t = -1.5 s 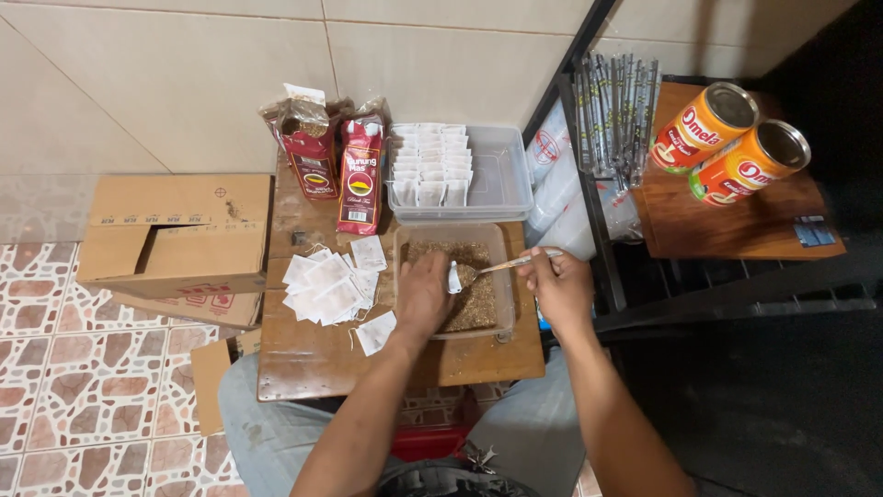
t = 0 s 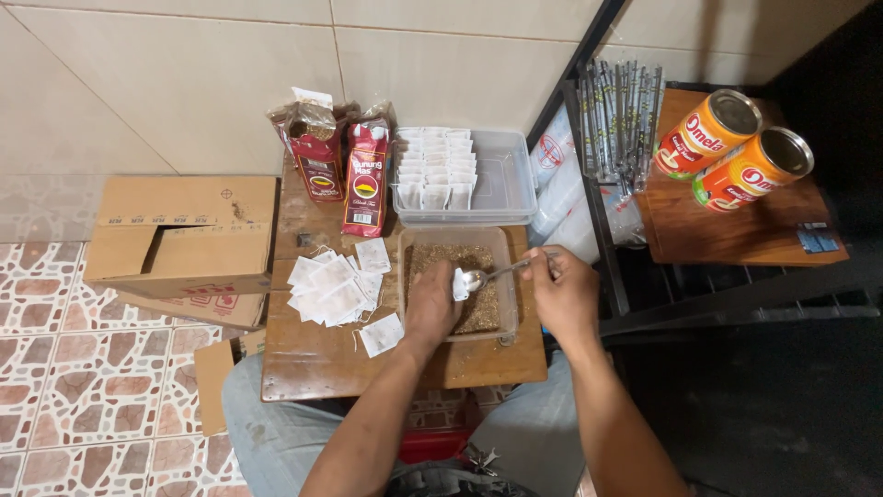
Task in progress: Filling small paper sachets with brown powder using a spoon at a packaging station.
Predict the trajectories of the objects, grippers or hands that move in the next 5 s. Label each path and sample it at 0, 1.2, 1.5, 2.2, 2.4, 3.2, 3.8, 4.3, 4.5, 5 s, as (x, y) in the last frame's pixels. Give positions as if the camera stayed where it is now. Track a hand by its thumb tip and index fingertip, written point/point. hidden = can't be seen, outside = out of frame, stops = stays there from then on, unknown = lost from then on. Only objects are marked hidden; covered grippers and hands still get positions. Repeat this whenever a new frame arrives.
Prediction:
white paper sachet: (461, 284) (443, 276) (452, 278) (447, 276) (427, 273) (438, 276) (452, 282) (450, 281) (451, 279) (444, 283)
left hand: (461, 292)/(455, 278) (443, 279)/(439, 268) (449, 283)/(449, 268) (450, 273)/(444, 268) (434, 261)/(424, 267) (442, 273)/(433, 269) (449, 287)/(450, 269) stops

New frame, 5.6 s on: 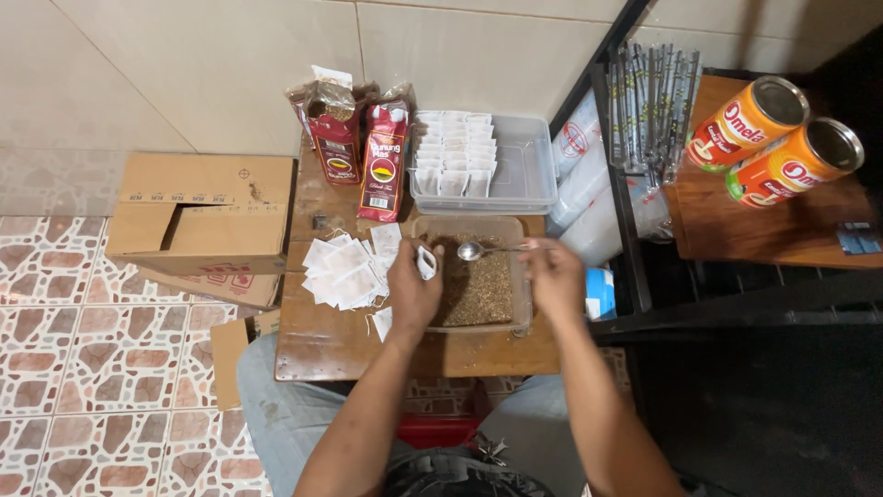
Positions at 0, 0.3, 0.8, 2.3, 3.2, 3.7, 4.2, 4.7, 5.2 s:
metal spoon: (504, 248) (486, 259) (533, 254) (515, 265) (536, 251) (496, 280) (533, 260) (525, 260) (523, 260)
white paper sachet: (426, 262) (422, 262) (450, 265) (475, 280) (459, 276) (431, 266) (471, 274) (477, 279) (479, 276)
left hand: (439, 251)/(430, 254) (435, 250)/(424, 253) (466, 255)/(456, 257) (485, 274)/(481, 265) (476, 264)/(467, 256) (446, 251)/(434, 245) (475, 273)/(474, 253) (478, 282)/(480, 258) (482, 277)/(483, 245)
right hand: (537, 246)/(522, 245) (499, 259)/(489, 254) (573, 250)/(559, 250) (534, 254)/(523, 260) (580, 243)/(562, 245) (526, 267)/(510, 278) (571, 248)/(555, 253) (560, 248)/(545, 254) (549, 247)/(534, 251)

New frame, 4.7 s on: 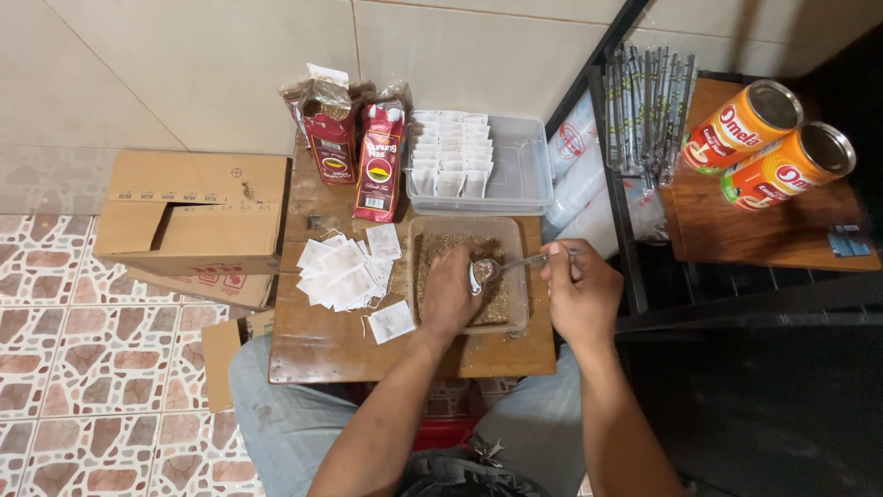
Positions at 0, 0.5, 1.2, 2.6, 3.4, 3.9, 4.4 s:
metal spoon: (524, 261) (523, 261) (523, 263) (511, 288) stops
white paper sachet: (475, 279) (477, 276) (476, 278) (491, 268) (495, 276) (498, 265) (502, 268)
left hand: (476, 282)/(478, 258) (480, 277)/(481, 245) (487, 281)/(481, 246) (480, 261)/(486, 251) (489, 261)/(495, 262) (494, 262)/(493, 248) (508, 277)/(498, 241)
right hand: (560, 248)/(544, 255) (549, 248)/(534, 252) (550, 251)/(534, 256) (503, 266)/(505, 263) (505, 272)/(504, 269) (513, 266)/(509, 260) (519, 262)/(513, 260)

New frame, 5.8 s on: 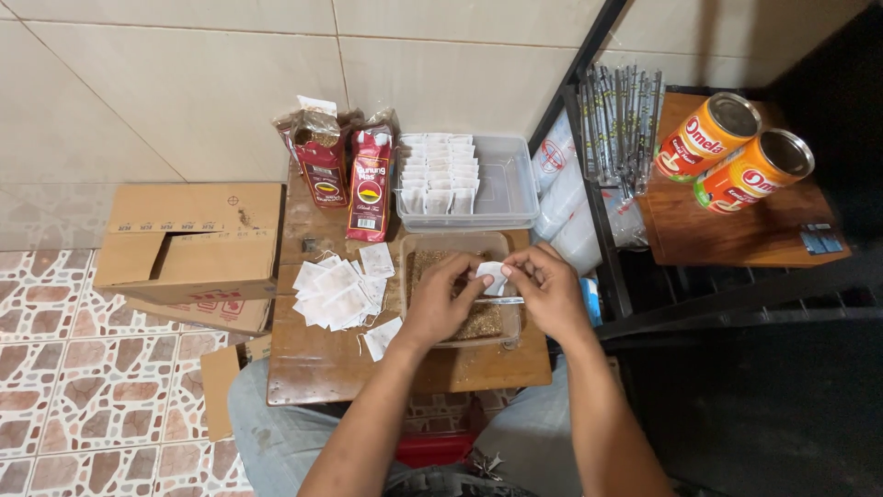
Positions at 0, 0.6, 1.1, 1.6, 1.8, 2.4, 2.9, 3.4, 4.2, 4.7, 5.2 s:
left hand: (488, 280)/(489, 271) (484, 273)/(491, 275) (486, 269)/(485, 269) (478, 293)/(463, 266) (488, 274)/(490, 272) (486, 267)/(495, 264) (489, 269)/(493, 264) (495, 296)/(493, 283) (492, 274)/(489, 275) (498, 277)/(490, 267) (499, 289)/(497, 272)
right hand: (505, 269)/(501, 263) (495, 285)/(492, 280) (496, 276)/(493, 269) (505, 271)/(503, 266) (499, 276)/(493, 268) (501, 270)/(499, 264) (499, 277)/(495, 273) (500, 274)/(496, 268) (503, 274)/(498, 272) (501, 267)/(497, 266) (507, 265)/(506, 260)

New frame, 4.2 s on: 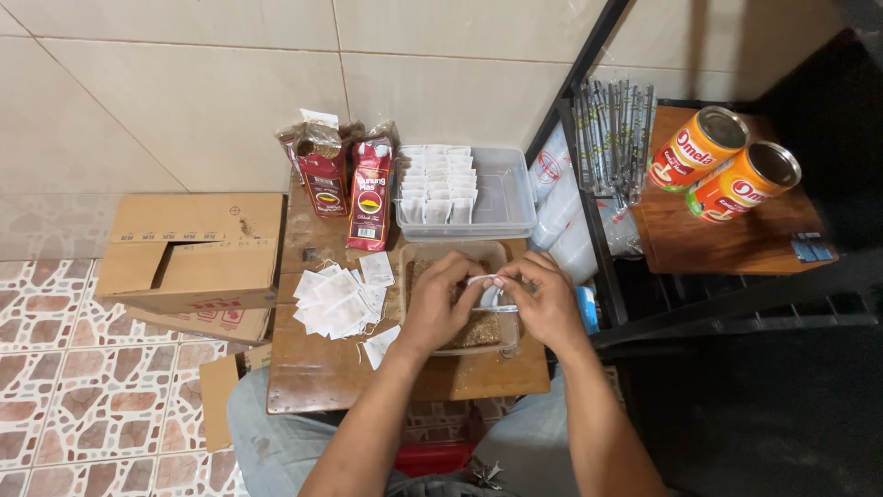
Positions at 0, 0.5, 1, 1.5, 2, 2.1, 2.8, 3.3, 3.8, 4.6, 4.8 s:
left hand: (490, 281)/(487, 281) (496, 284)/(488, 274) (497, 296)/(495, 278) (477, 273)/(476, 275) (483, 276)/(487, 274) (479, 275)/(481, 276) (492, 293)/(489, 287) (496, 298)/(490, 288) (482, 277)/(487, 274) (485, 279)/(488, 276) (490, 284)/(486, 281)

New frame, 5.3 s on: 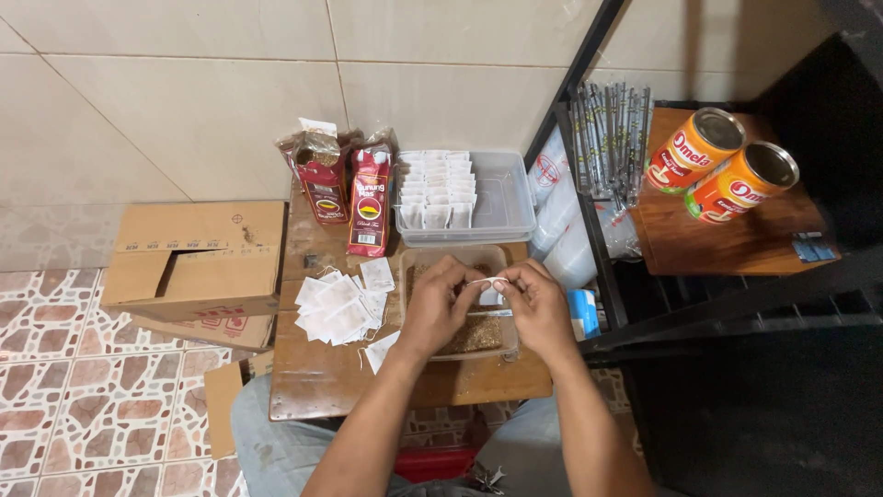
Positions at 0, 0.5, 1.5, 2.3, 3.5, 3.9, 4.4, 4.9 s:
left hand: (485, 283)/(483, 284) (484, 277)/(484, 282) (493, 307)/(486, 287) (467, 280)/(454, 259) (483, 284)/(486, 285) (476, 283)/(480, 284) (477, 282)/(479, 284) (483, 279)/(481, 280)

